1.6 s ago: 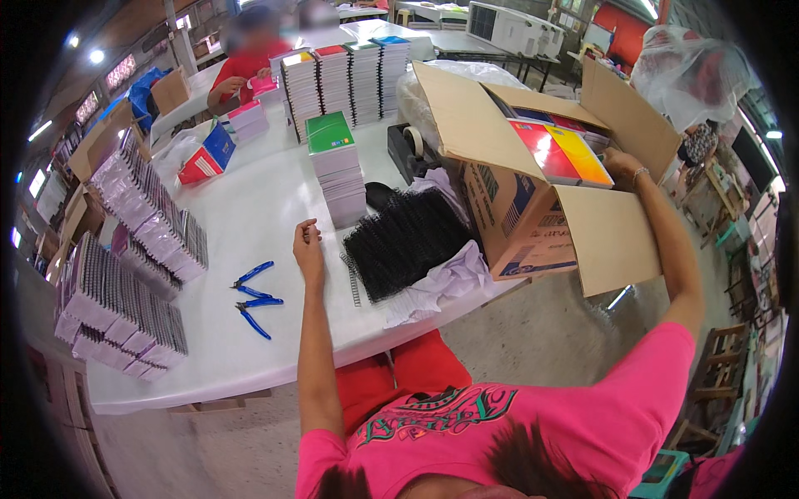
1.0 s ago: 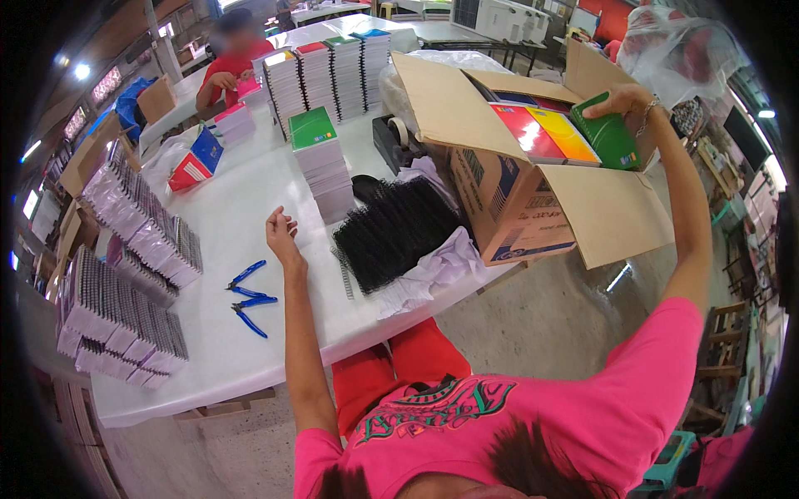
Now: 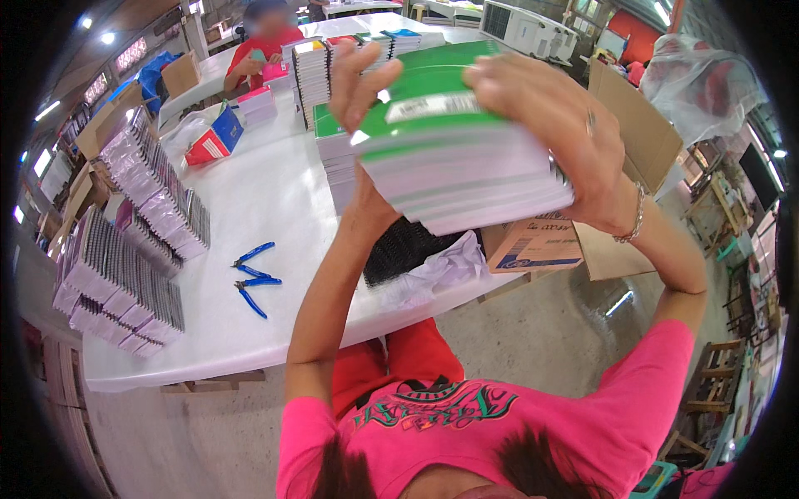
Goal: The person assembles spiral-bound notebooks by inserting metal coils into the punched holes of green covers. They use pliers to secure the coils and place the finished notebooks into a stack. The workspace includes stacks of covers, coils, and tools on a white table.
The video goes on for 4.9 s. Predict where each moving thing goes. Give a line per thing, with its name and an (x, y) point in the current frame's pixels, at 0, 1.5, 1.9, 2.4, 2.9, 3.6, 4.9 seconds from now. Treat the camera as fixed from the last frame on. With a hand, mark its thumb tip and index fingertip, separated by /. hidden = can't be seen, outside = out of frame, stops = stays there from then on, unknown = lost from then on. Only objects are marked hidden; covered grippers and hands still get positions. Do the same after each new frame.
bundle of unbound green notebooks: (456, 140) (335, 106) stops
left hand: (472, 143)/(416, 63) (323, 77)/(317, 90) (298, 159)/(275, 157) (303, 222)/(304, 209) stops
right hand: (491, 149)/(484, 88) (596, 178)/(599, 176) (578, 170)/(578, 166) (618, 190)/(616, 186) stops

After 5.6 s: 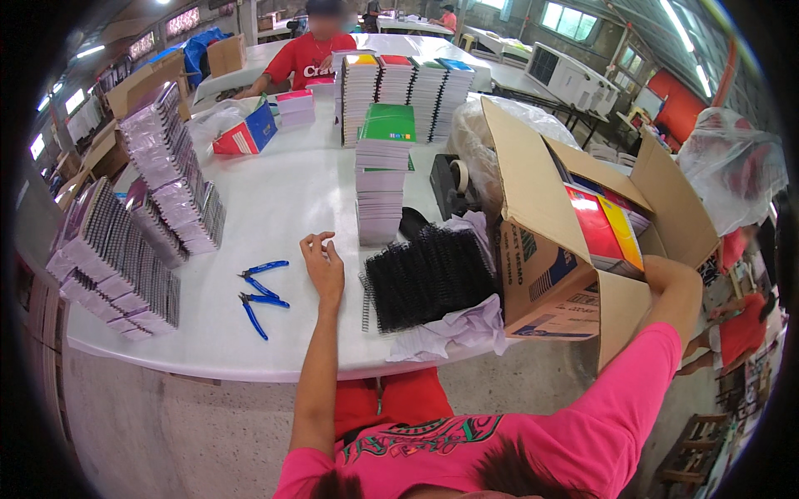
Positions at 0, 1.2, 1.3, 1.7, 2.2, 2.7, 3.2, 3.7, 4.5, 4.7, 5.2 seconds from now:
green pocket notebook: hidden hidden hidden hidden hidden hidden hidden hidden (497, 78) (427, 66) (320, 103)
right hand: (647, 272)/(642, 264) (648, 273)/(642, 265) (647, 273)/(641, 265) (646, 273)/(640, 263) (647, 272)/(640, 262) (648, 270)/(640, 260) (640, 258)/(631, 249) (640, 236)/(628, 223) (536, 33)/(520, 6) (442, 16)/(432, 8) (335, 63)/(337, 62)

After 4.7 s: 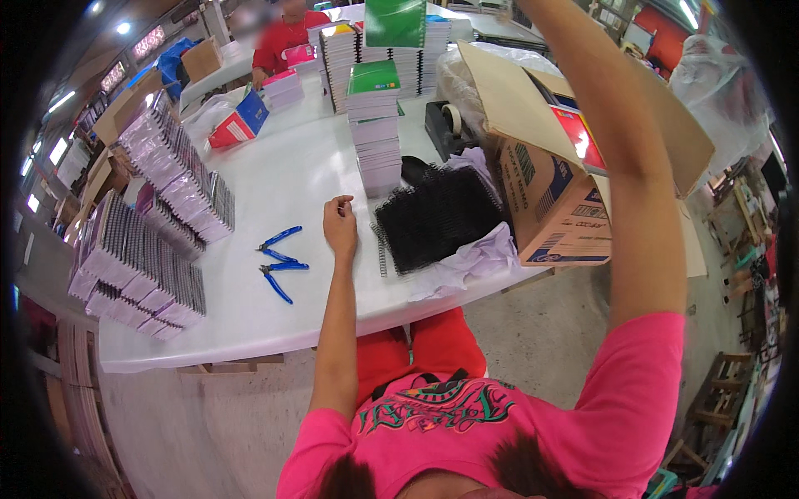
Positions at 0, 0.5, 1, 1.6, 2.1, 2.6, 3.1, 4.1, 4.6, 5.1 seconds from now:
green pocket notebook: (395, 22) (301, 76) (358, 217) (362, 258) (328, 263) (324, 287) (337, 285) (343, 285) (328, 289) (330, 288)
blue-handled pliers: (277, 276) (277, 276) (289, 252) (318, 213) stops
blue-handled pliers: (276, 246) (276, 246) (274, 239) (323, 190) stops
left hand: (347, 203)/(349, 198) (332, 211)/(330, 202) (319, 251)/(287, 239) (349, 240)/(349, 216) (307, 263)/(290, 247) (308, 286)/(312, 276) (366, 284)/(337, 273) (377, 276)/(351, 276) (364, 280)/(336, 280) (362, 281)/(339, 275)
right hand: outside (308, 37)/(310, 36) (373, 195)/(363, 179) (357, 239)/(348, 220) (345, 261)/(340, 247) (372, 266)/(369, 249) (400, 249)/(389, 240) (436, 178)/(439, 158) (451, 175)/(450, 160) (454, 172)/(452, 161)

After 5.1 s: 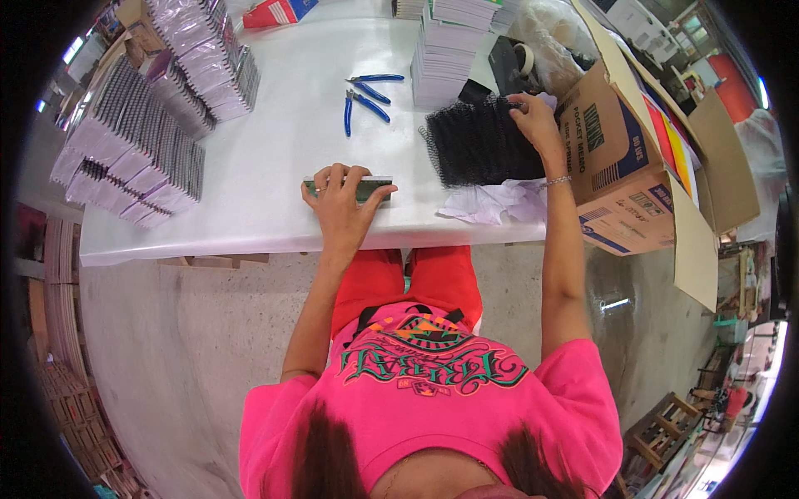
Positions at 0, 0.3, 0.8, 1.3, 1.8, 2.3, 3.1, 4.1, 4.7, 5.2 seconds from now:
green pocket notebook: (352, 190) (350, 190) (349, 192) (348, 191) (298, 199) (321, 200) (331, 197) (339, 200) stops
black spiral coil: hidden (481, 112) (407, 183) (417, 160) (374, 185) (391, 178) (378, 184) (406, 193) (412, 200) (413, 200)
black rubber pad: (473, 92) (473, 92) (473, 92) (473, 92) (473, 92) (473, 92) (473, 92) hidden (498, 57) (498, 64)
left hand: (390, 190)/(366, 178) (385, 189)/(367, 178) (385, 194)/(370, 181) (382, 194)/(367, 181) (325, 194)/(310, 186) (354, 198)/(337, 187) (359, 192)/(345, 182) (343, 202)/(312, 184) (353, 204)/(312, 176) (351, 204)/(311, 177)
right hand: (513, 110)/(513, 98) (485, 112)/(478, 103) (407, 183)/(400, 175) (422, 164)/(421, 147) (385, 192)/(383, 173) (379, 183)/(372, 173) (372, 185)/(374, 178) (478, 87)/(470, 87) (486, 79)/(485, 73) (511, 62)/(509, 45)

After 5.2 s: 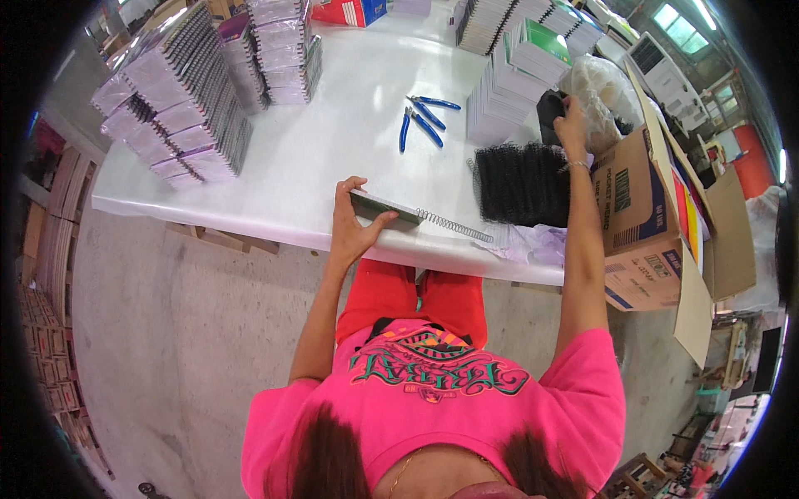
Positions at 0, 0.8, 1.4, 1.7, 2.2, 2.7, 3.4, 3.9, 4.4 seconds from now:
black spiral coil: (453, 226) (439, 234) (449, 242) (446, 243) (452, 242) (439, 235) (440, 231) (435, 225) (418, 223)
black rubber pad: (551, 115) (422, 186) (426, 183) (429, 183) (468, 203) (441, 206) (435, 198) (424, 193) (424, 194)
left hand: (393, 215)/(362, 180) (380, 213)/(350, 176) (392, 217)/(359, 161) (386, 214)/(357, 163) (395, 217)/(365, 170) (394, 210)/(367, 167) (387, 203)/(373, 175) (381, 202)/(372, 179) (382, 199)/(377, 178)
right hand: (561, 115)/(563, 99) (429, 216)/(433, 188) (415, 216)/(425, 193) (418, 207)/(425, 191) (490, 212)/(478, 202) (446, 219)/(450, 210) (438, 210)/(443, 199) (434, 200)/(431, 198) (425, 200)/(429, 197)

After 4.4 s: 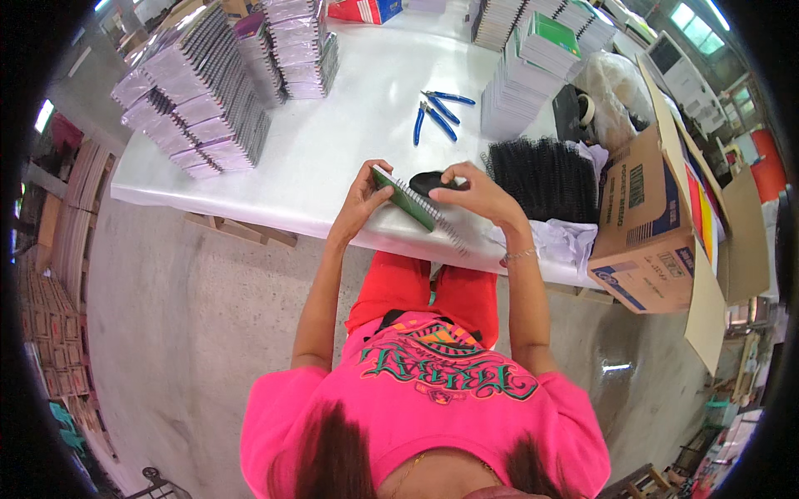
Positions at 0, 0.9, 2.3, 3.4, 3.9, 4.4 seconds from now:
green pocket notebook: (404, 200) (410, 199) (414, 191) (423, 189) stops
blue-handled pliers: (428, 119) (428, 119) (430, 118) (411, 226) (407, 229) (410, 234)
black spiral coil: (431, 215) (421, 196) (421, 181) stops
black rubber pad: (433, 183) (401, 170) (584, 175) stops
left hand: (395, 190)/(391, 170) (389, 187)/(390, 157) (388, 192)/(385, 181) (389, 200)/(393, 185) (390, 203)/(394, 188) (388, 207)/(393, 190)
right hand: (437, 192)/(441, 189) (414, 181)/(420, 177) (423, 134)/(435, 112) (406, 231)/(408, 196) (403, 235)/(402, 199) (399, 240)/(401, 219)

